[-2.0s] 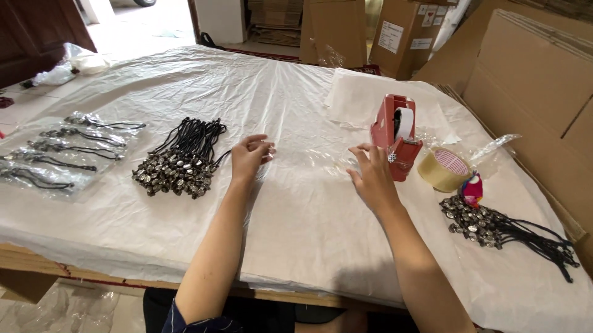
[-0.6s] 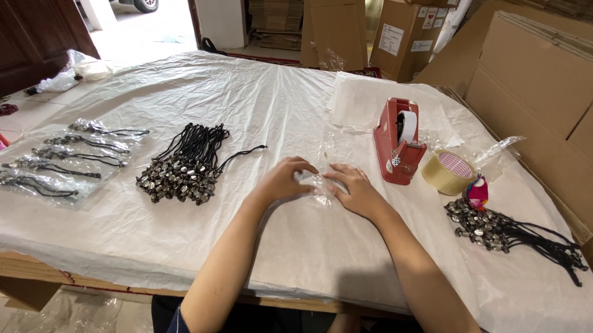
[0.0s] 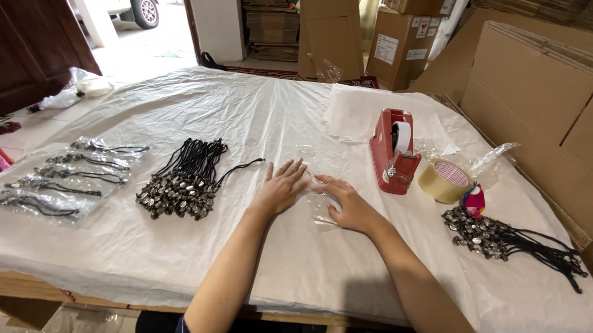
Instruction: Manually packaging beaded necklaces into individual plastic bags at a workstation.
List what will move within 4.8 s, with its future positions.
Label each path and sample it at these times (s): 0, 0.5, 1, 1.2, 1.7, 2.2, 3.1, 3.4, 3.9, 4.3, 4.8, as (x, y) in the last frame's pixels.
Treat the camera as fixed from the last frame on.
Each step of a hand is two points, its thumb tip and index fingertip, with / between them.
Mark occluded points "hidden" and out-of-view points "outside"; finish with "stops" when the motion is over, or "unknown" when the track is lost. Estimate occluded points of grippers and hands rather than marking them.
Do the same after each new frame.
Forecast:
narrow clear plastic bag: (316, 188) (322, 193) (318, 218) (319, 224) (316, 204) (305, 203) (289, 222) (297, 218) (317, 213) stops
black cord necklace with metallic beads: (219, 182) (219, 182) (219, 182) (219, 182) (219, 182) (219, 182) (219, 182) (229, 182) (306, 153) (325, 172) (310, 165)
left hand: (310, 185)/(307, 166) (309, 176)/(313, 162) (309, 176)/(311, 168) (308, 175)/(310, 167) (304, 169)/(308, 160) (300, 170)/(309, 162) (272, 162)/(281, 137) (253, 169)/(253, 167) (309, 147)/(312, 141) (316, 149)/(322, 146) (285, 144)/(283, 141)
right hand: (329, 208)/(311, 190) (330, 222)/(300, 206) (306, 244)/(295, 213) (308, 250)/(296, 218) (323, 213)/(309, 202) (314, 221)/(298, 199) (324, 249)/(304, 229) (323, 251)/(306, 228) (335, 210)/(331, 185) (326, 207)/(324, 204) (350, 189)/(353, 174)

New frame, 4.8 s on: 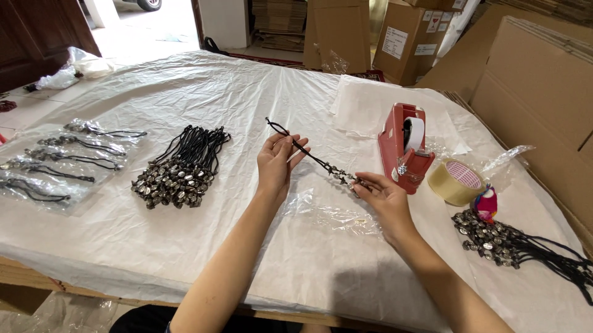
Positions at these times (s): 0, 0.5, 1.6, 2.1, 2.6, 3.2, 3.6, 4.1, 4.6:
narrow clear plastic bag: (334, 215) (334, 215) (334, 215) (348, 218) (334, 189) (343, 187) (341, 173) (334, 168) (346, 170)
black cord necklace with metallic beads: (317, 160) (316, 162) (378, 192) (449, 204) (395, 210) (393, 205) (396, 204) (390, 208) (389, 203)
left hand: (289, 137)/(287, 134) (283, 137)/(279, 140) (303, 150)/(302, 154) (307, 205)/(308, 206) (321, 168)/(323, 160) (331, 203)/(335, 200) (339, 211)/(340, 200) (338, 206)/(340, 188) (339, 209)/(340, 203)
right hand: (356, 187)/(359, 172) (366, 186)/(368, 174) (436, 171)/(429, 166) (493, 177)/(486, 168) (356, 213)/(345, 199) (358, 208)/(344, 203) (360, 201)/(349, 195) (343, 218)/(341, 211) (351, 203)/(350, 201)

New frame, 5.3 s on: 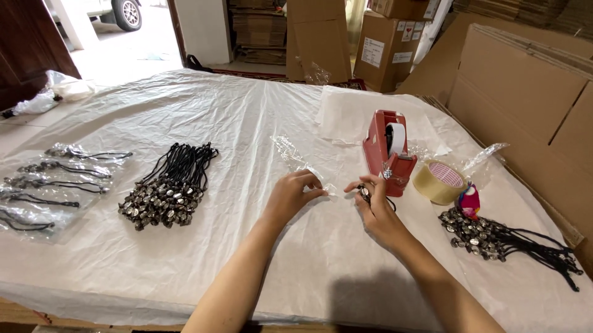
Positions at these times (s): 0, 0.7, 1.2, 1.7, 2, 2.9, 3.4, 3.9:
narrow clear plastic bag: (301, 165) (283, 171) (281, 175) (280, 174) (290, 170) (288, 172) (302, 172) (303, 172)
black cord necklace with metallic beads: (372, 196) (353, 203) (348, 203) (345, 208) (349, 207) (355, 199) stops
left hand: (326, 194)/(320, 190) (330, 202)/(323, 196) (333, 207)/(326, 201) (333, 209)/(327, 202) (335, 206)/(332, 199) (334, 197)/(335, 192) stops
right hand: (358, 198)/(358, 180) (339, 202)/(338, 196) (339, 204)/(339, 198) (332, 210)/(333, 203) (335, 210)/(335, 202) (343, 203)/(346, 190) (343, 208)/(341, 187) (344, 202)/(343, 192)

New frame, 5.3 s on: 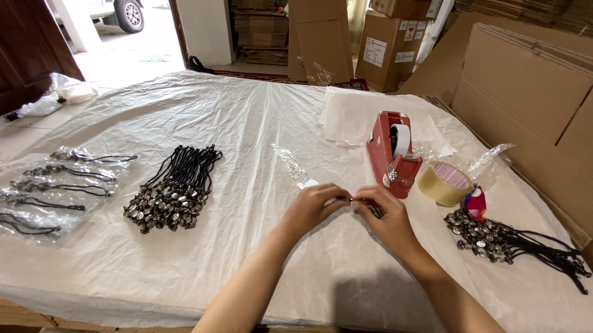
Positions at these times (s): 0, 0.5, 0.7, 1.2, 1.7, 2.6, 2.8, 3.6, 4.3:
narrow clear plastic bag: (299, 174) (293, 172) (295, 174) (295, 175) (285, 182) (309, 178) (303, 173) (325, 173) (320, 172)
black cord necklace with metallic beads: (368, 205) (365, 198) (363, 201) (357, 204) (356, 203) (366, 195) (365, 196) (357, 196) (353, 200)
right hand: (350, 206)/(351, 197) (354, 200)/(353, 193) (355, 200)/(352, 194) (351, 203)/(347, 199) (348, 207)/(347, 199) (365, 191)/(366, 186) (365, 194)/(364, 188) (353, 203)/(356, 191) (353, 199)/(351, 197)

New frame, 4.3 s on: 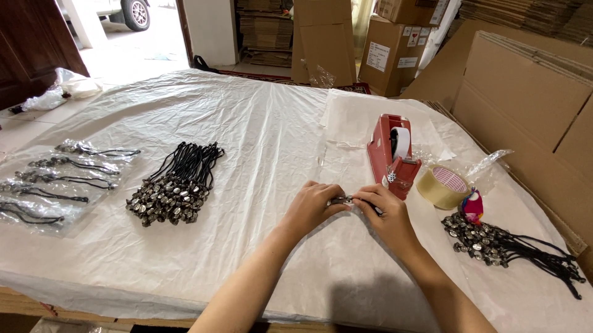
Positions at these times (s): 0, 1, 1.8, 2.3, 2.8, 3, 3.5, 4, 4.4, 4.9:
narrow clear plastic bag: (321, 172) (303, 175) (302, 178) (295, 180) (287, 186) (287, 183) (290, 183) (299, 187) (302, 185) (316, 180)
left hand: (348, 209)/(343, 199) (341, 198)/(345, 189) (350, 208)/(351, 196) (349, 209)/(351, 198) (351, 210)/(352, 198) (349, 209)/(350, 199) (346, 206)/(348, 199) (352, 231)/(356, 194) (345, 219)/(348, 202) (333, 207)/(346, 197)

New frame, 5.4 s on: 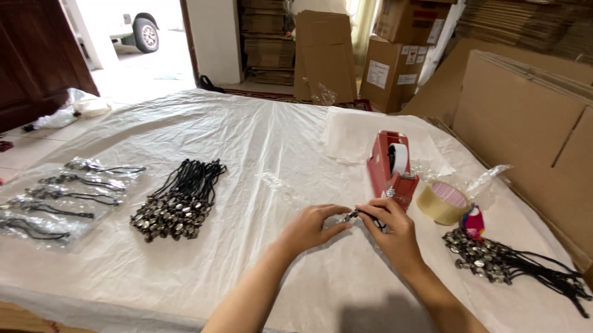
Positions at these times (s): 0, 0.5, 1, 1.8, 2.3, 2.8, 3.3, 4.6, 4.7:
narrow clear plastic bag: (290, 196) (300, 193) (300, 188) (309, 186) (308, 189) (288, 189) (296, 187) stops
left hand: (348, 228)/(351, 211) (349, 227)/(353, 214) (342, 219)/(343, 207) (345, 223)/(347, 216) (345, 225)/(347, 217) (338, 214)/(338, 207) (340, 220)/(342, 212) (346, 224)/(345, 217) (345, 223)/(344, 217)
right hand: (358, 213)/(356, 206) (354, 218)/(351, 215) (355, 222)/(351, 215) (352, 221)/(353, 216) (349, 224)/(349, 217) (359, 218)/(356, 206) (352, 221)/(347, 216) (356, 222)/(353, 210) (355, 223)/(353, 209)

